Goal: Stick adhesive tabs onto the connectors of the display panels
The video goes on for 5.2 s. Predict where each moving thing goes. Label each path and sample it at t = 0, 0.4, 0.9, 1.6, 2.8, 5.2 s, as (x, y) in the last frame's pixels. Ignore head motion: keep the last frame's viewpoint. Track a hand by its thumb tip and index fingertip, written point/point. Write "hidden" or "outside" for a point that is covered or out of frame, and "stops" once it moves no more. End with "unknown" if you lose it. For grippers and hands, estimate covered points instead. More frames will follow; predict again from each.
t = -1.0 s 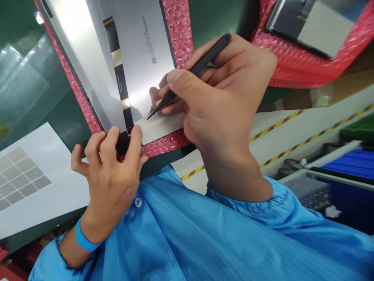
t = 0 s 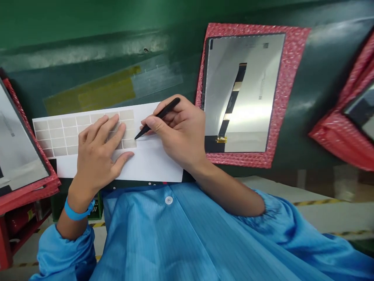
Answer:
black tweezers: (158, 118) (152, 119) (329, 89) (318, 91) (323, 90) (315, 96)
display panel on pink bubble wrap: (241, 94) (241, 94) (241, 94) (258, 69) (260, 72) outside
grey adhesive tab: (130, 144) (130, 144) (240, 127) (228, 132) (216, 137) hidden
left hand: (132, 152)/(127, 127) (132, 152)/(128, 127) (135, 144)/(139, 117) (211, 143)/(227, 126) (210, 145)/(225, 131) outside
right hand: (143, 118)/(157, 118) (134, 120)/(151, 119) (320, 78)/(313, 87) (299, 80)/(296, 96) (301, 83)/(300, 98) (283, 87)/(322, 98)

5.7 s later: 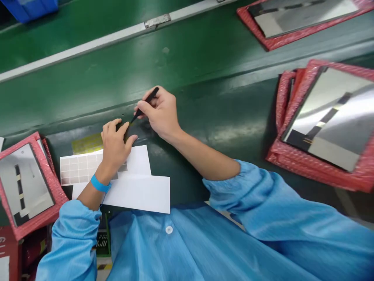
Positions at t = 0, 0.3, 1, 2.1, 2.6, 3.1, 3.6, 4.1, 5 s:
black tweezers: (144, 105) (148, 104) (147, 104) (318, 44) (328, 53) (339, 63) (228, 125) (233, 135) (233, 136)
display panel on pink bubble wrap: (304, 14) (304, 14) (304, 14) hidden hidden (186, 120) (192, 121) (192, 114) (196, 125)
yellow adhesive tab: hidden (133, 125) (133, 126) (236, 70) (222, 98) (209, 124) (197, 147) (198, 149) (199, 150)
right hand: (135, 101)/(146, 101) (138, 102)/(148, 103) (135, 101)/(147, 101) (335, 24)/(313, 49) unknown

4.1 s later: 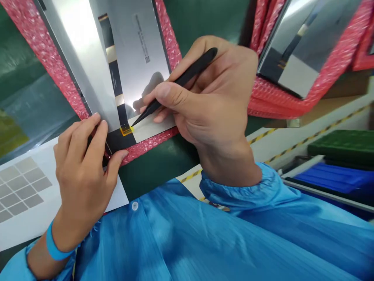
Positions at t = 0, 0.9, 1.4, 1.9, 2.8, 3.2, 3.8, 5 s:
black tweezers: (175, 86) (175, 89) (176, 87) (180, 83) (153, 102) (34, 165) (33, 161) (147, 68)
display panel on pink bubble wrap: (108, 55) (121, 83) (122, 77) (123, 74) (119, 74) (119, 74) (119, 74) (108, 49)
yellow adhesive tab: (127, 130) (130, 131) (132, 129) (129, 130) (119, 139) (119, 139) hidden hidden
grey adhesive tab: hidden hidden hidden hidden hidden (49, 180) (50, 179) (124, 124)
left hand: (121, 150)/(118, 120) (123, 154)/(122, 118) (123, 157)/(124, 128) (124, 160)/(131, 131) (47, 197)/(38, 180) (61, 184)/(34, 165) (64, 186)/(40, 162) (115, 141)/(110, 122)
right hand: (149, 80)/(178, 87) (140, 85)/(169, 92) (138, 82)/(167, 91) (147, 77)/(158, 88) (116, 110)/(149, 101) (1, 185)/(42, 155) (2, 180)/(41, 151) (112, 69)/(151, 60)

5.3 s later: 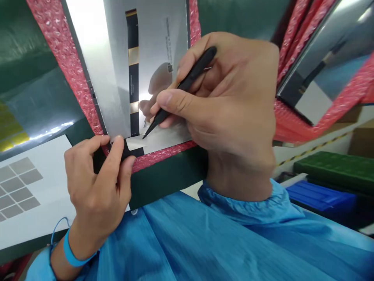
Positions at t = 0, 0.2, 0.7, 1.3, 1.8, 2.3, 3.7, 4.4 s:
black tweezers: (181, 91) (181, 88) (181, 90) (183, 89) (191, 88) (201, 83) (150, 108) outside
display panel on pink bubble wrap: (134, 66) (134, 68) (135, 70) (136, 70) (134, 65) (132, 60) outside outside
grey adhesive tab: (136, 143) (135, 142) (136, 142) (135, 142) (134, 141) (129, 140) hidden hidden
left hand: (126, 161)/(123, 140) (126, 161)/(123, 139) (127, 162)/(126, 142) (128, 164)/(137, 148) (133, 169)/(135, 149) (147, 168)/(143, 135) outside (5, 161)/(0, 141)
right hand: (144, 96)/(182, 85) (140, 98)/(179, 90) (142, 92)/(179, 90) (139, 102)/(180, 91) (146, 95)/(191, 92) (165, 78)/(202, 78) (119, 106)/(145, 99) outside/(2, 100)

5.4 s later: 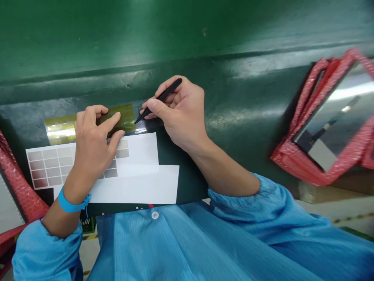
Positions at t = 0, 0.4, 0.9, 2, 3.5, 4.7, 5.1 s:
black tweezers: (158, 100) (156, 102) (351, 91) (301, 136) (287, 121) (296, 123) (294, 124)
display panel on pink bubble wrap: (336, 117) (336, 117) (336, 117) (244, 96) (243, 101) (239, 100) (235, 98)
yellow adhesive tab: (131, 126) (131, 128) hidden (229, 142) (227, 135) (213, 139) (205, 138)
left hand: (120, 130)/(122, 118) (121, 132)/(123, 119) (155, 100)/(152, 92) (179, 153)/(175, 164) (196, 153)/(206, 132) (214, 166)/(215, 136) (218, 169)/(217, 137)
right hand: (141, 101)/(159, 97) (138, 103)/(156, 99) outside/(337, 88) (308, 124)/(294, 130) (266, 112)/(273, 127) (266, 117)/(290, 121) (265, 117)/(287, 124)

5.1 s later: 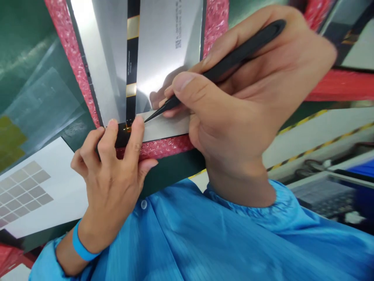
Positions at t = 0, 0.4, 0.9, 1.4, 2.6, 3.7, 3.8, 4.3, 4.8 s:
black tweezers: (215, 72) (204, 79) (56, 167) (29, 175) (189, 76) (176, 69) (176, 70) (179, 69) (179, 67)
display panel on pink bubble wrap: (136, 51) (135, 56) (135, 56) (135, 56) (126, 42) (134, 47) stops
grey adhesive tab: hidden hidden (48, 184) (48, 184) (142, 124) (134, 127) (134, 128) (138, 127) (139, 127)
left hand: (159, 162)/(141, 121) (135, 167)/(114, 136) (61, 192)/(40, 179) (69, 188)/(44, 172) (121, 154)/(120, 135) (126, 150)/(124, 126) (126, 151)/(123, 126) (126, 151)/(128, 125) (124, 151)/(132, 131)
right hand: (171, 74)/(205, 76) (167, 72)/(202, 72) (37, 177)/(63, 152) (9, 192)/(40, 162) (158, 76)/(192, 62) (142, 75)/(175, 68) (142, 74)/(175, 70) (144, 75)/(179, 69) (142, 75)/(178, 66)

